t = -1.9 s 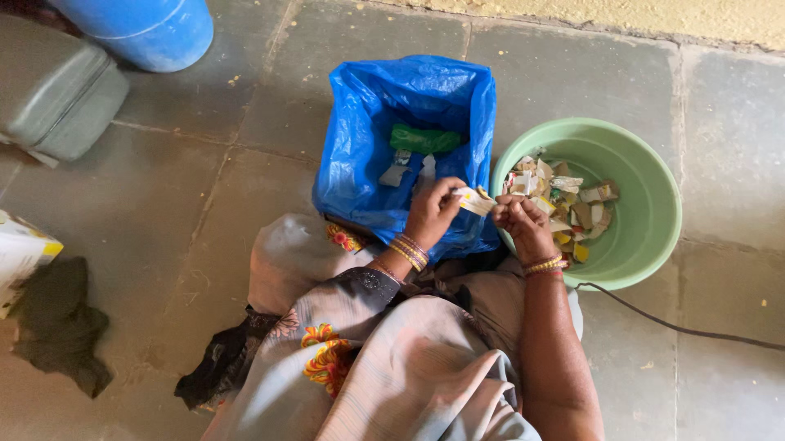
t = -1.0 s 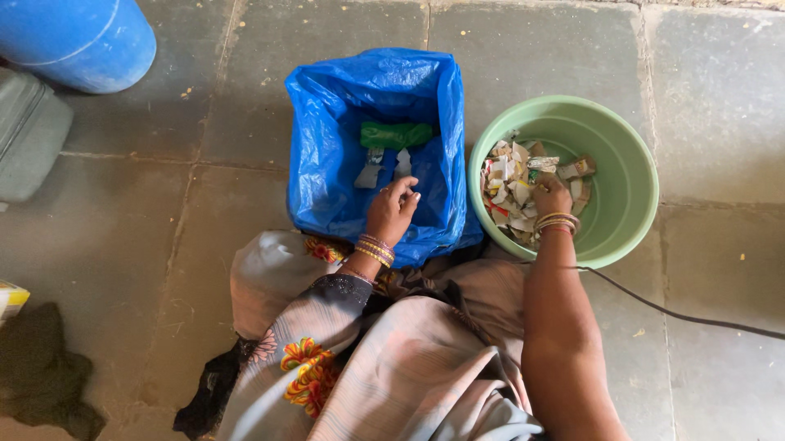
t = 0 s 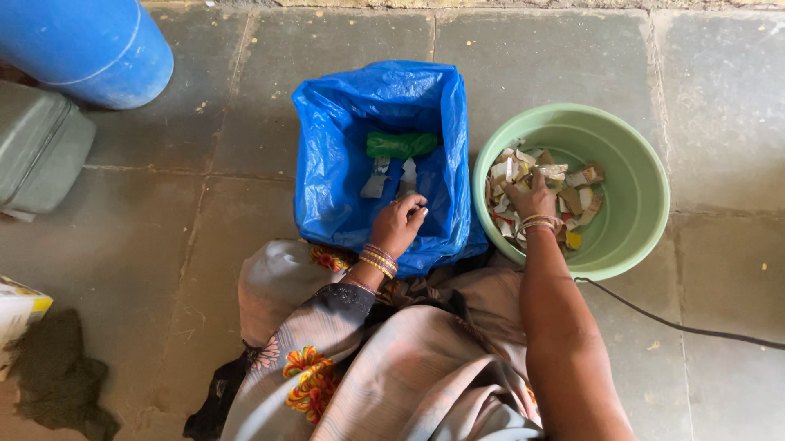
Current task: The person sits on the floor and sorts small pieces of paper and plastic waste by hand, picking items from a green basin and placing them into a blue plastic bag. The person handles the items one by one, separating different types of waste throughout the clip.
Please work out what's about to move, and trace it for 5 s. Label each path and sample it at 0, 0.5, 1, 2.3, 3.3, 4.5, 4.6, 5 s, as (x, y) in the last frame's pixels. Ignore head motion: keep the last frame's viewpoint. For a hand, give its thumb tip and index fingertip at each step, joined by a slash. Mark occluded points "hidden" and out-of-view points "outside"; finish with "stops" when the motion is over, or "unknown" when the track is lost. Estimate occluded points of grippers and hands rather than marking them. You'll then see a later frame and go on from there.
handful of torn cardboard scraps: hidden hidden (547, 177) (529, 189) (491, 214) (431, 229) stops
left hand: (426, 210)/(424, 203) (427, 212)/(425, 205) (427, 213)/(425, 209) (437, 204)/(436, 201) (451, 200)/(449, 198) (413, 206)/(413, 205) stops
right hand: (502, 185)/(536, 165) (512, 187)/(512, 173) (529, 175)/(540, 159) (518, 192)/(523, 178) (484, 214)/(482, 205) (419, 220)/(418, 210) (418, 221)/(419, 211) (413, 225)/(414, 198)

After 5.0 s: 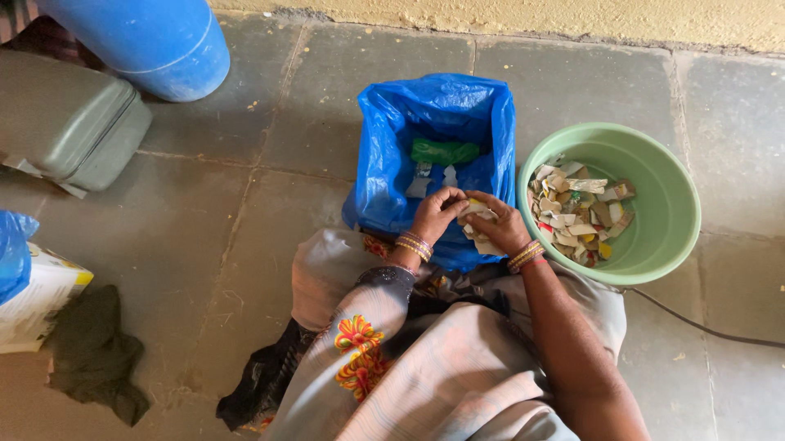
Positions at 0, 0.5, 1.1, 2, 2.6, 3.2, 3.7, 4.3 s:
handful of torn cardboard scraps: (480, 224) (481, 224) (486, 225) (483, 227) (498, 220) (490, 202) (500, 200) (487, 206)
left hand: (467, 203)/(466, 200) (464, 201)/(461, 201) (441, 187)/(441, 187) (465, 202)/(464, 203) (449, 190)/(445, 180) (478, 215)/(471, 214) (475, 217)/(468, 223) (464, 197)/(465, 203)
right hand: (469, 220)/(470, 195) (470, 218)/(471, 195) (475, 215)/(476, 196) (473, 217)/(476, 208) (492, 203)/(495, 200) (492, 188)/(498, 187) (502, 184)/(507, 184) (484, 198)/(484, 195)

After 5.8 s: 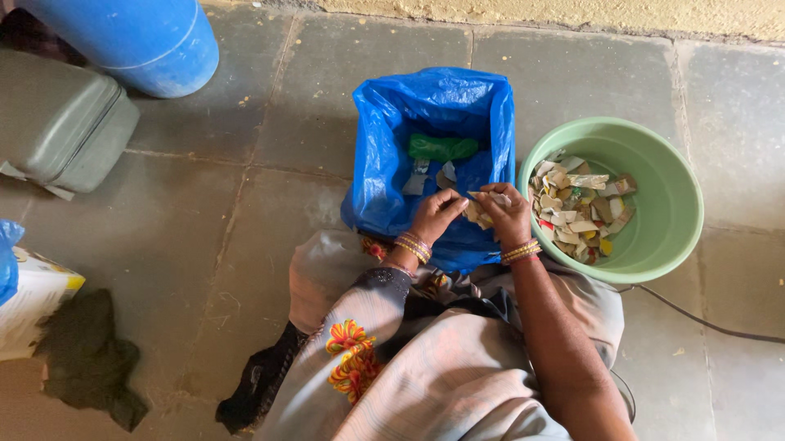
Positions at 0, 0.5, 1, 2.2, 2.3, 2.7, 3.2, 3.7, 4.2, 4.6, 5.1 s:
handful of torn cardboard scraps: (487, 208) (501, 204) (504, 205) (503, 208) (501, 208) (489, 209) (505, 208) (500, 207) (504, 204) (503, 199) (497, 197)
brown cardboard scrap: hidden hidden hidden hidden hidden hidden (498, 230) (493, 222) (486, 220) hidden hidden
brown, white and yellow scrap: hidden hidden hidden hidden hidden hidden hidden hidden hidden (490, 207) (474, 202)
left hand: (466, 200)/(466, 207) (459, 197)/(461, 203) (445, 187)/(443, 181) (454, 190)/(446, 185) (461, 194)/(452, 189) (472, 206)/(468, 209) (463, 198)/(463, 203) (482, 221)/(474, 219) (479, 220)/(470, 223) (482, 212)/(471, 207) (467, 203)/(465, 209)
right hand: (481, 196)/(483, 191) (493, 192)/(495, 189) (507, 186)/(502, 182) (503, 185)/(499, 181) (501, 185)/(497, 182) (481, 195)/(483, 188) (501, 186)/(501, 180) (512, 181)/(510, 172) (514, 179)/(511, 172) (500, 187)/(506, 175) (499, 187)/(491, 180)

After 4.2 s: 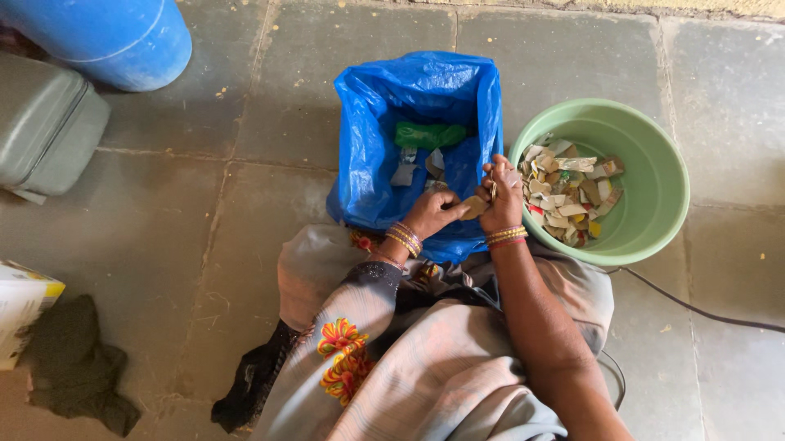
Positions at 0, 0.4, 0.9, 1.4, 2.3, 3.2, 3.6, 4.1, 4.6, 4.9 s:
handful of torn cardboard scraps: (492, 190) (491, 185) (484, 183) (486, 181) (472, 188) hidden hidden hidden hidden hidden
brown, white and yellow scrap: hidden (477, 194) (461, 189) (443, 171) hidden hidden hidden hidden hidden hidden
pale pink paper scrap: hidden hidden hidden hidden hidden (451, 175) (437, 162) hidden hidden hidden
small white paper scrap: hidden hidden hidden hidden hidden (484, 180) (482, 180) (463, 185) (449, 185) (450, 181)
left hand: (467, 207)/(458, 210) (469, 199)/(458, 195) (454, 190)/(452, 196) (436, 175)/(441, 191) (461, 199)/(457, 194) (446, 187)/(446, 187) (437, 178)/(441, 182) (449, 184)/(448, 186) (453, 190)/(454, 190) (449, 184)/(446, 181)
right hand: (501, 164)/(498, 157) (487, 172)/(493, 161) (486, 173)/(478, 166) (506, 170)/(487, 157) (464, 190)/(465, 175) (502, 171)/(487, 160) (491, 178)/(485, 159) (471, 181)/(466, 176) (462, 184)/(455, 184) (471, 181)/(463, 168)

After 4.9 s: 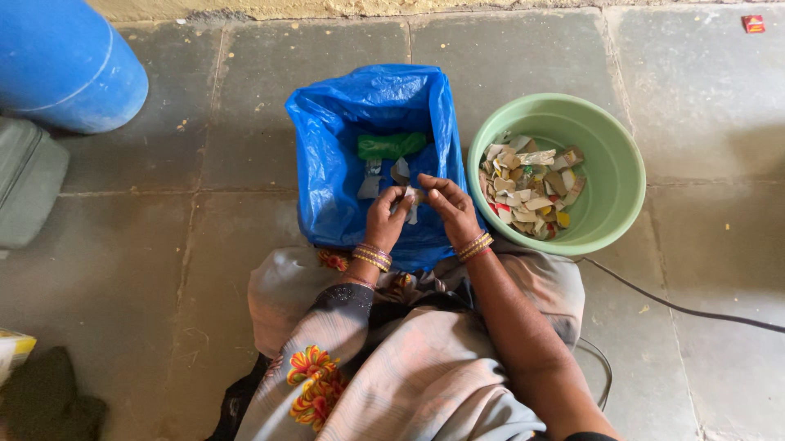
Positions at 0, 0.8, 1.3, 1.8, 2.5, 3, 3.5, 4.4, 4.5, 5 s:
crushed clear plastic bottle: hidden hidden hidden (530, 165) (527, 165) (528, 165) (552, 156) (466, 161) (440, 180) (360, 182)
left hand: (413, 197)/(411, 194) (413, 200)/(412, 196) (414, 201)/(414, 200) (416, 202)/(416, 200) (417, 202)/(417, 202) (415, 203)/(415, 204) (452, 254)/(442, 233) (443, 255)/(440, 237) stops
right hand: (432, 193)/(425, 180) (535, 172)/(535, 167) (499, 186)/(528, 185) (515, 175)/(526, 177) (508, 181)/(533, 171) (510, 179)/(519, 172) (561, 177)/(572, 174) (517, 159)/(504, 156) (482, 161)/(473, 160) (424, 178)/(418, 169)

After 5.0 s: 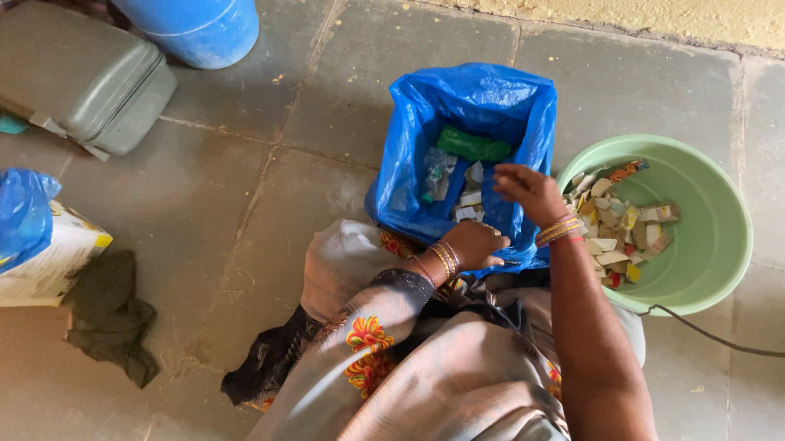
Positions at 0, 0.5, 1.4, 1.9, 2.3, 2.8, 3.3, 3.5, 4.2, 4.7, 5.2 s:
bunch of white and red carton scraps: hidden hidden hidden hidden hidden hidden hidden hidden (568, 225) (598, 212) (518, 211)
left hand: (500, 265)/(497, 249) (496, 262)/(491, 245) (501, 227)/(491, 226) (500, 227)/(490, 227) (500, 227)/(491, 226) (500, 226)/(490, 226) (499, 227)/(490, 226) (499, 226)/(489, 226) (498, 226)/(489, 225) (498, 225)/(489, 224) (484, 201)/(487, 202)
right hand: (504, 181)/(499, 170) (650, 221)/(648, 217) (548, 231)/(573, 204) (551, 221)/(552, 194) (577, 216)/(585, 201) (546, 228)/(569, 203) (565, 222)/(570, 206) (583, 216)/(596, 212) (555, 235)/(565, 219) (590, 212)/(596, 201) (518, 217)/(523, 202)

